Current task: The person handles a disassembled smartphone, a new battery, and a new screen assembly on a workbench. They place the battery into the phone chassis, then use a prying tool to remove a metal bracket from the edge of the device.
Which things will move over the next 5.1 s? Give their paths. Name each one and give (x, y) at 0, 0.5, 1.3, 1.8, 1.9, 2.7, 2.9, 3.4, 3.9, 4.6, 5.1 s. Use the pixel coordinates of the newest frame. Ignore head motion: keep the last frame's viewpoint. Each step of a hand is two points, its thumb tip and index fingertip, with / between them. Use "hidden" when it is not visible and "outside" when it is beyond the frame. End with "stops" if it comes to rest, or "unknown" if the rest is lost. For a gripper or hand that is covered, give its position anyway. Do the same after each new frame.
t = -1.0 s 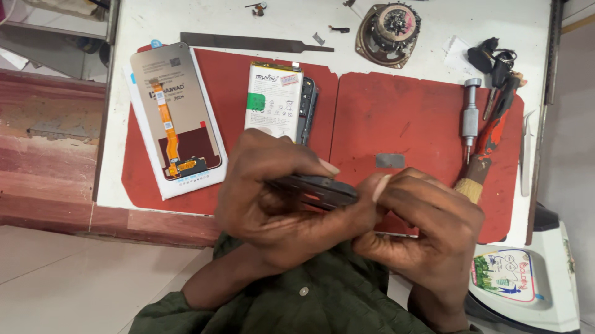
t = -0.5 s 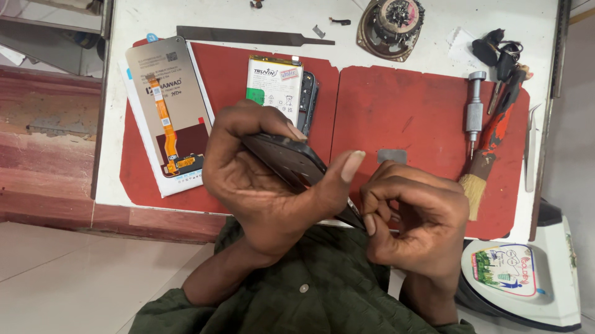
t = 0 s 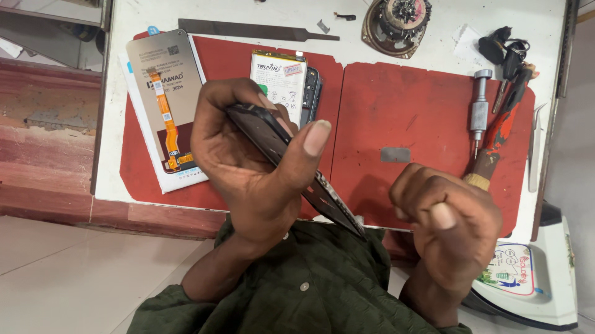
black smartphone frame: (290, 167) (291, 173) (311, 193) (284, 171) (282, 168) (277, 167) (274, 168) (284, 174) (290, 176) (282, 182) (279, 180)
left hand: (318, 126)/(267, 111) (338, 152)/(270, 132) (363, 184)/(290, 162) (314, 141)/(249, 131) (299, 127)/(245, 120) (293, 132)/(235, 126) (294, 136)/(234, 129) (314, 151)/(246, 141) (303, 145)/(246, 133) (307, 156)/(245, 141) (307, 158)/(244, 146)
right hand: (428, 207)/(419, 220) (362, 215)/(375, 204) (353, 191)/(369, 191) (400, 211)/(408, 206) (418, 202)/(421, 208) (366, 203)/(373, 198) (361, 203)/(373, 197) (362, 193)/(370, 188) (368, 202)/(388, 206) (356, 220)/(359, 200) (361, 204)/(372, 196)

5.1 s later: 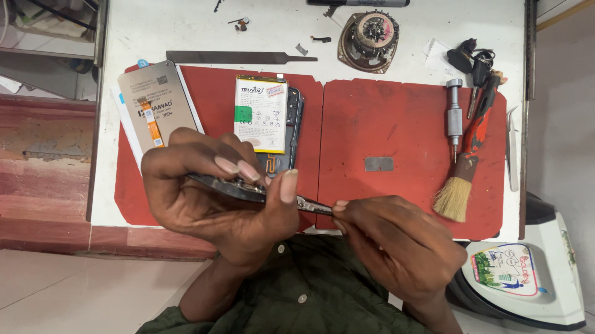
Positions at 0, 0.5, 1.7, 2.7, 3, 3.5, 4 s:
black smartphone frame: (260, 195) (265, 198) (270, 181) (270, 170) stops
left hand: (283, 173)/(223, 165) (295, 173)/(232, 165) (305, 161)/(242, 152) (276, 128)/(236, 125) (275, 122)/(235, 119) (277, 123)/(235, 118) (272, 124)/(231, 120)
right hand: (343, 213)/(352, 204) (339, 213)/(346, 206) (369, 200)/(369, 198) (336, 209)/(334, 193) (334, 207)/(335, 196) (336, 209)/(337, 197) (350, 201)/(349, 198)

